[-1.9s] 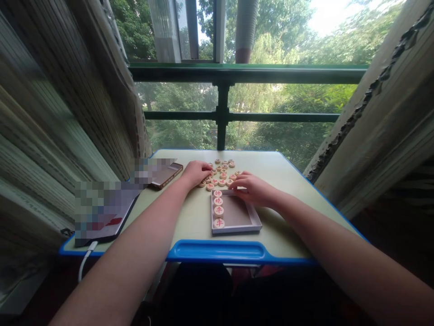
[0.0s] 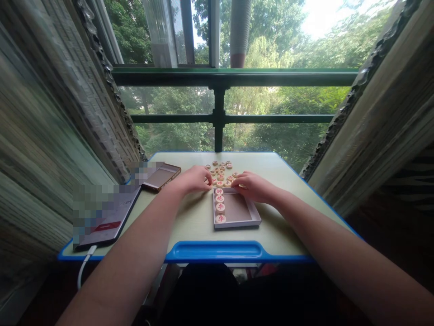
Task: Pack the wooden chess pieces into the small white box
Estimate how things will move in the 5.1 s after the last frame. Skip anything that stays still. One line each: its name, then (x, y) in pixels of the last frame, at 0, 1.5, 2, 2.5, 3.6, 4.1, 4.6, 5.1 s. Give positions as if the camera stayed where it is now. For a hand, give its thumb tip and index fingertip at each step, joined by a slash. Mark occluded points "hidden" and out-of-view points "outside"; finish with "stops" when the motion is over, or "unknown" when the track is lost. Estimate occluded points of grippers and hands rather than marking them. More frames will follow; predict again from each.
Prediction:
round wooden chess piece with red character: (210, 184) (226, 176) (229, 181) (222, 215) (218, 216) (223, 221) stops
left hand: (211, 187)/(212, 187) (229, 180)/(227, 174) (229, 168)/(225, 166) (223, 174)/(221, 176) (222, 175)/(219, 180) (217, 173)/(215, 178) (200, 174)/(206, 171) (201, 175)/(207, 170)
right hand: (235, 187)/(231, 189) (231, 178)/(229, 173) (231, 184)/(230, 181) (229, 216)/(225, 212) (226, 216)/(221, 218) (233, 187)/(229, 189) (252, 174)/(247, 174) (247, 176)/(242, 176)

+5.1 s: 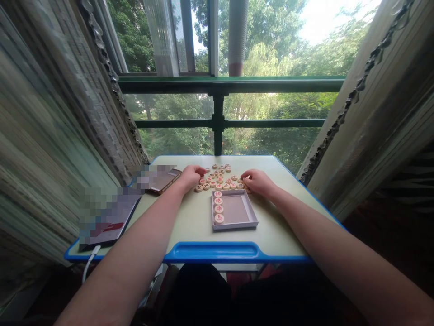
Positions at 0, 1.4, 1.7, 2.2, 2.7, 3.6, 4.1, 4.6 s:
round wooden chess piece with red character: (204, 171) (213, 175) (222, 180) (225, 181) (227, 183) (227, 201) stops
left hand: (200, 178)/(207, 173) (218, 178)/(217, 173) (226, 185)/(224, 177) (227, 180)/(227, 175) (227, 182)/(227, 178) (224, 182)/(223, 180) (225, 182)/(224, 181) (221, 175)/(221, 175)
right hand: (245, 178)/(240, 179) (234, 193)/(229, 196) (231, 186)/(228, 186) (228, 183)/(229, 181) (228, 187)/(229, 183) (229, 203)/(229, 201) (227, 202)/(229, 199) (230, 199)/(227, 199)

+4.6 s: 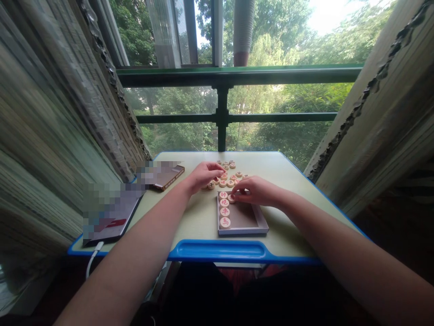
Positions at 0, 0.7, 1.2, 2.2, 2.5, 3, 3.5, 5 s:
round wooden chess piece with red character: hidden (238, 181) (239, 181) (242, 168) (239, 171) (233, 185) (231, 195) (232, 194)
left hand: (226, 172)/(226, 172) (226, 184)/(226, 182) (224, 184)/(226, 180) (225, 182)/(223, 180) (224, 183)/(224, 179) (224, 182)/(223, 178) (223, 182)/(224, 179) (224, 181)/(226, 168)
right hand: (236, 197)/(232, 197) (240, 177)/(237, 178) (238, 181)/(238, 179) (241, 171)/(239, 165) (238, 174)/(235, 167) (235, 187)/(232, 184) (234, 198)/(229, 193) (237, 183)/(235, 183)

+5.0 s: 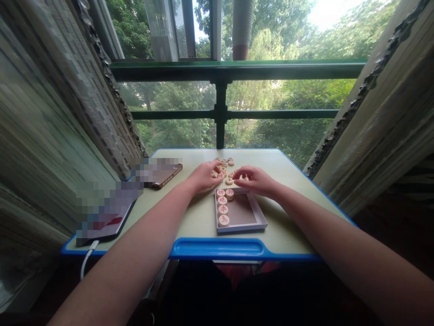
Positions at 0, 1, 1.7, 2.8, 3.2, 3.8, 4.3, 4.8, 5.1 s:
round wooden chess piece with red character: (220, 169) (227, 172) (231, 174) (232, 196) (232, 205) stops
left hand: (222, 179)/(224, 165) (230, 178)/(227, 167) (235, 178)/(232, 173) (222, 177)/(225, 176) stops
right hand: (235, 181)/(233, 181) (233, 177)/(231, 171) (233, 178)/(232, 175) (237, 200)/(234, 195) (236, 208)/(235, 204) (236, 207)/(237, 204) (238, 203)/(237, 202) (233, 195)/(235, 193) (233, 193)/(235, 191)

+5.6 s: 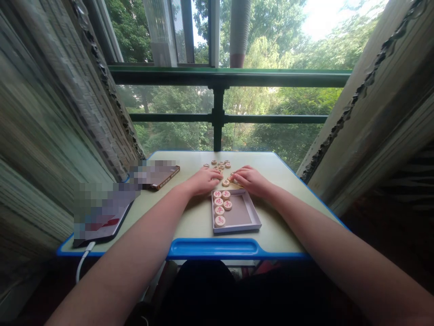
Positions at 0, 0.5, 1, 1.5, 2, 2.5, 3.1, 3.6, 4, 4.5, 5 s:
round wooden chess piece with red character: (228, 205) (228, 205) (228, 205) (228, 205) (228, 205) (228, 205) (228, 205) (228, 205) (228, 205) (227, 211) (228, 221)
round wooden chess piece with red character: hidden (233, 178) (235, 176) (233, 179) (229, 195) (229, 204) (228, 204) (238, 210) (238, 210) (235, 211) (231, 211)
right hand: (233, 175)/(230, 181) (233, 182)/(230, 180) (233, 180)/(233, 178) (233, 182)/(230, 176) (231, 199)/(231, 195) (230, 209)/(229, 206) (235, 207)/(232, 203) (229, 197)/(225, 192) (233, 204)/(227, 198) (232, 211)/(228, 206) (233, 218)/(229, 210)

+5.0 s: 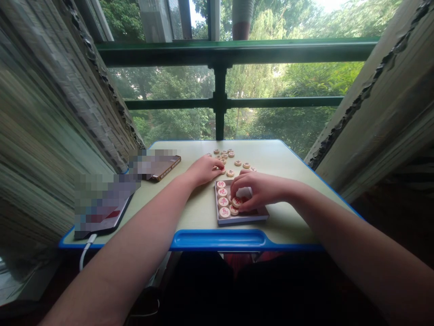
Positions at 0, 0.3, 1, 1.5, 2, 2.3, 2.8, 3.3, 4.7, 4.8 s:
round wooden chess piece with red character: hidden hidden hidden hidden (232, 198) (232, 198) (241, 197) (233, 195) (232, 198) (232, 199)
right hand: (240, 209)/(235, 201) (238, 212)/(234, 204) (239, 213)/(236, 205) (236, 211)/(237, 205) (236, 198)/(231, 200) (236, 198)/(231, 197) (244, 200)/(241, 197) (234, 199)/(232, 195) stops

